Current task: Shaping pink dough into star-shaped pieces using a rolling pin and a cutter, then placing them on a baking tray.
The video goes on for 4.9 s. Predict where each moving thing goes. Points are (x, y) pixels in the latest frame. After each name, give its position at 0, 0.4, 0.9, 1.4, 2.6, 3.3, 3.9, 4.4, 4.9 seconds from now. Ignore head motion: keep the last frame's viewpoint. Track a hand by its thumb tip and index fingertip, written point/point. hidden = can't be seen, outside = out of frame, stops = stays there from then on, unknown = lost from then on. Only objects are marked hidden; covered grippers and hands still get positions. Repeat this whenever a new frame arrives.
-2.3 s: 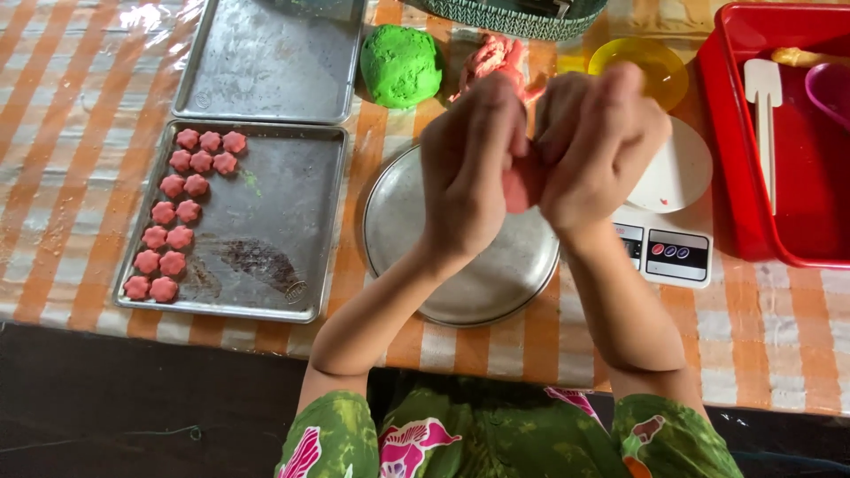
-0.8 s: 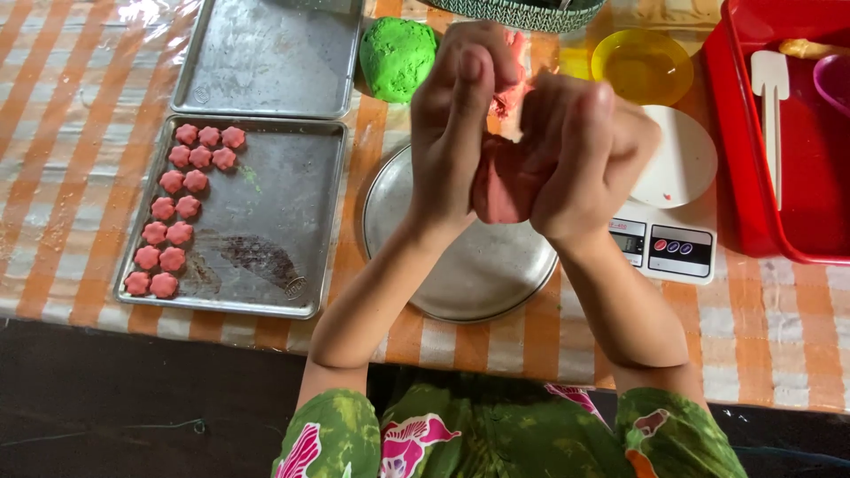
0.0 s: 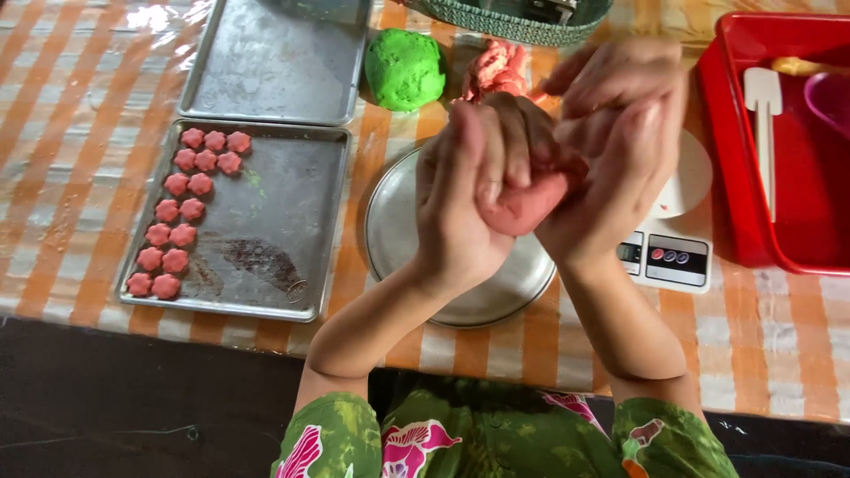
smooth pink dough piece: (529, 199) (549, 225) (540, 209) (529, 148) (566, 173) (558, 205) (523, 188) (493, 193) (499, 146)
left hand: (504, 126)/(536, 177) (533, 145)/(575, 154) (527, 104)/(586, 72) (503, 71)/(517, 63) (640, 203)/(649, 90) (480, 151)/(562, 13) (479, 95)/(521, 154) (387, 113)/(370, 7) (527, 109)/(528, 118)
right hand: (651, 105)/(587, 107) (627, 112)/(601, 187) (613, 100)/(578, 196) (677, 92)/(603, 107) (755, 100)/(668, 122) (685, 92)/(546, 201) (615, 57)/(617, 54) (480, 174)/(443, 178) (584, 84)/(576, 78)

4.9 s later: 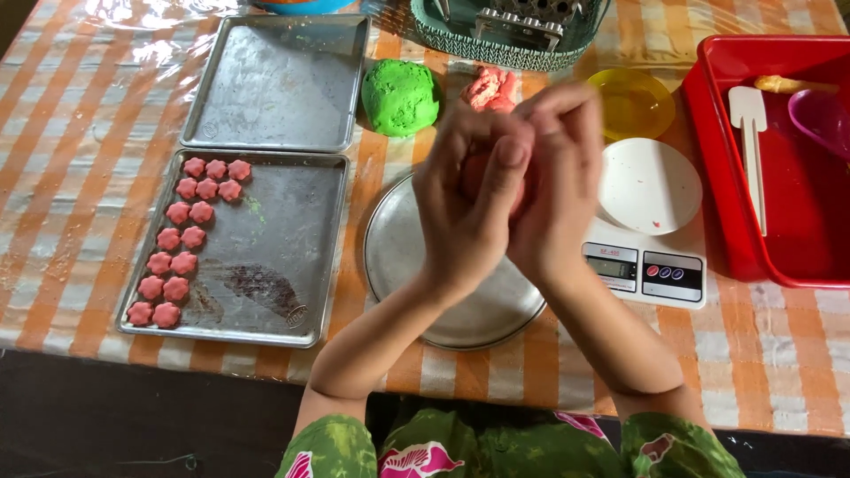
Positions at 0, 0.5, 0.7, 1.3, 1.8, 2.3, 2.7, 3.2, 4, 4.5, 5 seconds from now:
smooth pink dough piece: (491, 181) (523, 215) (505, 237) (523, 184) (517, 196) (510, 208) (504, 219) (484, 179) (489, 195) (484, 220) (467, 241)
left hand: (516, 148)/(518, 153) (503, 122)/(527, 65) (459, 139)/(507, 61) (506, 116)/(525, 79) (595, 211)/(592, 207) (461, 159)/(422, 36) (457, 177)/(502, 76) (461, 98)/(470, 39) (410, 123)/(456, 72) (513, 251)/(497, 192) (487, 268)/(471, 224)
right hand: (570, 123)/(563, 116) (599, 109)/(531, 134) (577, 123)/(518, 207) (665, 108)/(616, 107) (676, 98)/outside (475, 236)/(444, 177) (506, 120)/(493, 98) (535, 143)/(505, 107) (526, 108)/(477, 131) (736, 76)/(735, 60) (752, 178)/(748, 178)

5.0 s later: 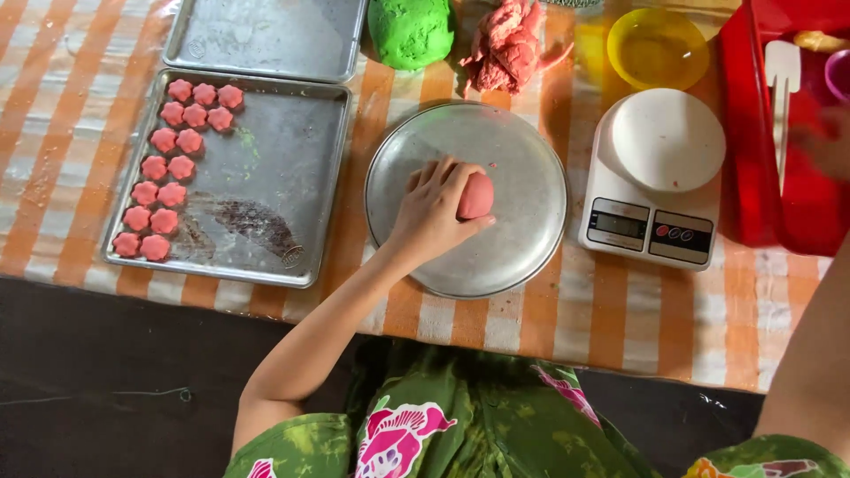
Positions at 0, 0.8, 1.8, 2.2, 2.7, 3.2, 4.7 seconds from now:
steel rolling pin: hidden (806, 79) (487, 185) (483, 202) (484, 220) (488, 189) (484, 162)
left hand: (491, 225)/(479, 177) (437, 187)/(437, 160) (436, 200)/(439, 170) (450, 248)/(447, 183) (450, 273)/(441, 207) (445, 184)/(429, 177) (431, 135)/(432, 110)
right hand: (770, 147)/(765, 147) (796, 147)/(803, 138) (513, 208)/(524, 179) (505, 217)/(524, 197) (498, 239)/(498, 185) (498, 174)/(506, 149) (505, 136)/(542, 172)

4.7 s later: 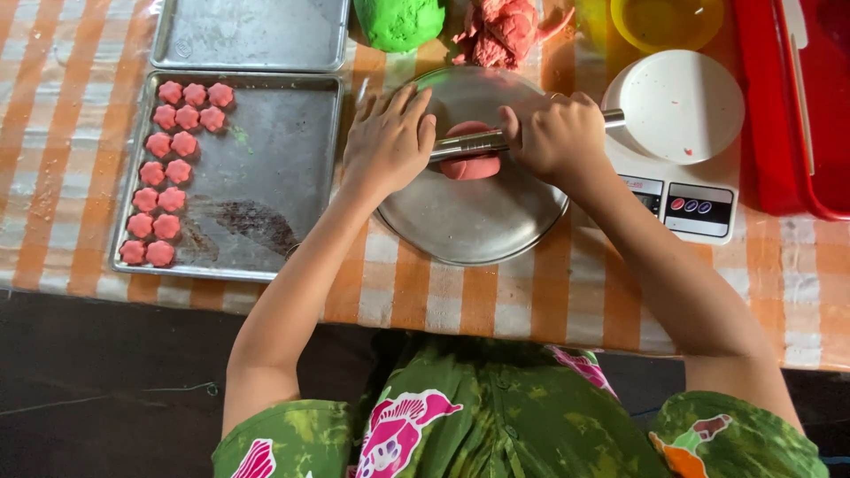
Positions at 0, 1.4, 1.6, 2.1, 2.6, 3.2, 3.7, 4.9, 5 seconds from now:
smooth pink dough piece: (469, 151) (469, 151) (469, 151) (481, 179) (509, 112) (481, 159) (468, 218) stops
steel rolling pin: (486, 141) (491, 204) (491, 215) (489, 250) (485, 250) (489, 258) (497, 178) (482, 190) (482, 195)
left hand: (429, 116)/(429, 89) (416, 218)/(444, 189) (412, 243)/(446, 217) (468, 178)/(485, 128) (496, 122)/(490, 115) (461, 188)/(472, 178) (443, 140)/(446, 111) (428, 290)/(432, 183) (427, 290)/(431, 191)
right hand: (507, 111)/(549, 147) (537, 225)/(522, 178) (543, 225)/(527, 192) (543, 251)/(530, 235) (541, 249)/(527, 239) (530, 260)/(525, 245) (536, 198)/(544, 176) (502, 303)/(502, 179) (506, 302)/(502, 184)

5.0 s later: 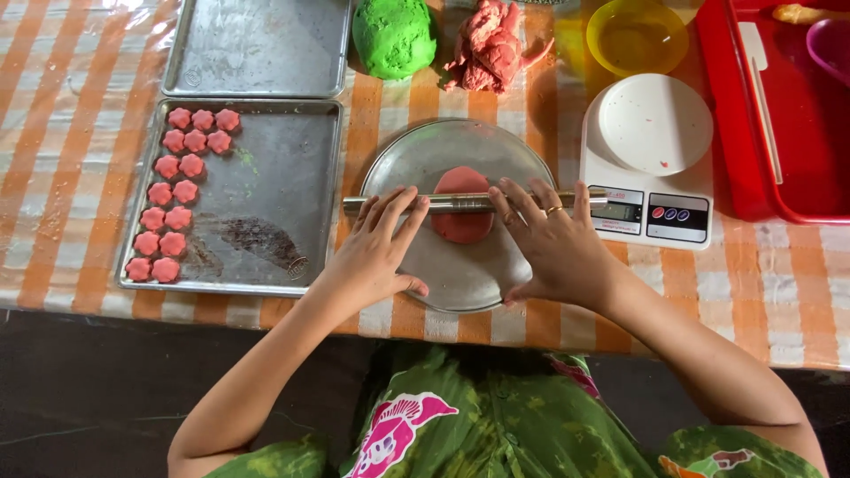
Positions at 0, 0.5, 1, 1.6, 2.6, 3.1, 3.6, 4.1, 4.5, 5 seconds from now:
steel rolling pin: (475, 203) (475, 208) (478, 228) (480, 241) (479, 181) (479, 147) (477, 129) (477, 134) (478, 149) (480, 165)
left hand: (425, 295)/(428, 200) (424, 297)/(426, 194) (424, 291)/(427, 226) (443, 291)/(432, 234) (446, 161)/(427, 158) (422, 95)/(411, 117) (396, 59)/(402, 69) (408, 67)/(412, 73) (427, 99)/(423, 91) (430, 134)/(424, 121)
right hand: (502, 306)/(494, 192) (510, 299)/(498, 186) (516, 296)/(508, 216) (511, 272)/(518, 241) (480, 166)/(494, 109) (505, 81)/(522, 92) (524, 23)/(539, 45) (521, 34)/(536, 57) (517, 81)/(529, 88) (520, 110)/(528, 117)

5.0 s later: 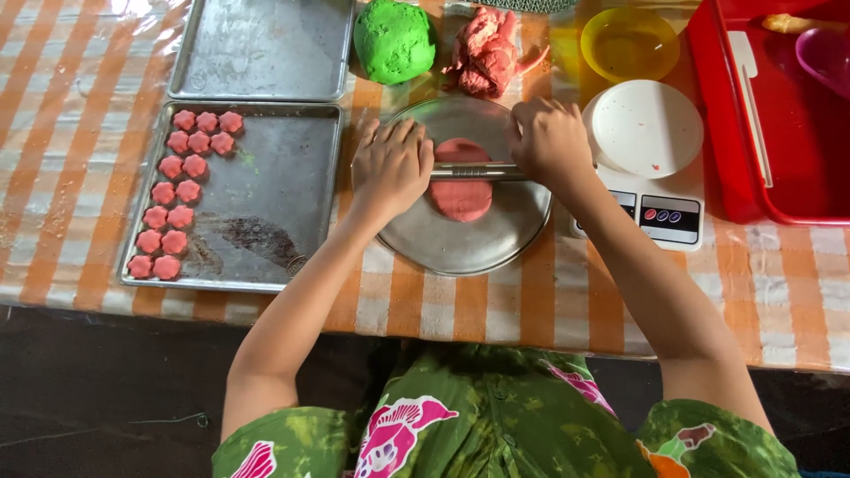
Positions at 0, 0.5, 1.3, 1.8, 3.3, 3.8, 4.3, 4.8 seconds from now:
smooth pink dough piece: (461, 181) (461, 181) (461, 181) (461, 181) (487, 109) (462, 167) stops
steel rolling pin: (475, 171) (474, 191) (477, 217) (485, 244) (476, 249) (479, 246) (469, 146) (470, 171)
left hand: (427, 141)/(422, 128) (432, 192)/(422, 156) (436, 269)/(421, 212) (440, 196)/(443, 168) (474, 98)/(480, 95) (451, 201)/(457, 183) (430, 168)/(420, 139) (444, 281)/(426, 171)
right hand: (515, 118)/(522, 125) (503, 164)/(508, 139) (500, 225)/(509, 186) (517, 233)/(516, 228) (516, 253)/(511, 242) (518, 251)/(513, 235) (488, 155)/(503, 136) (487, 250)/(500, 153)

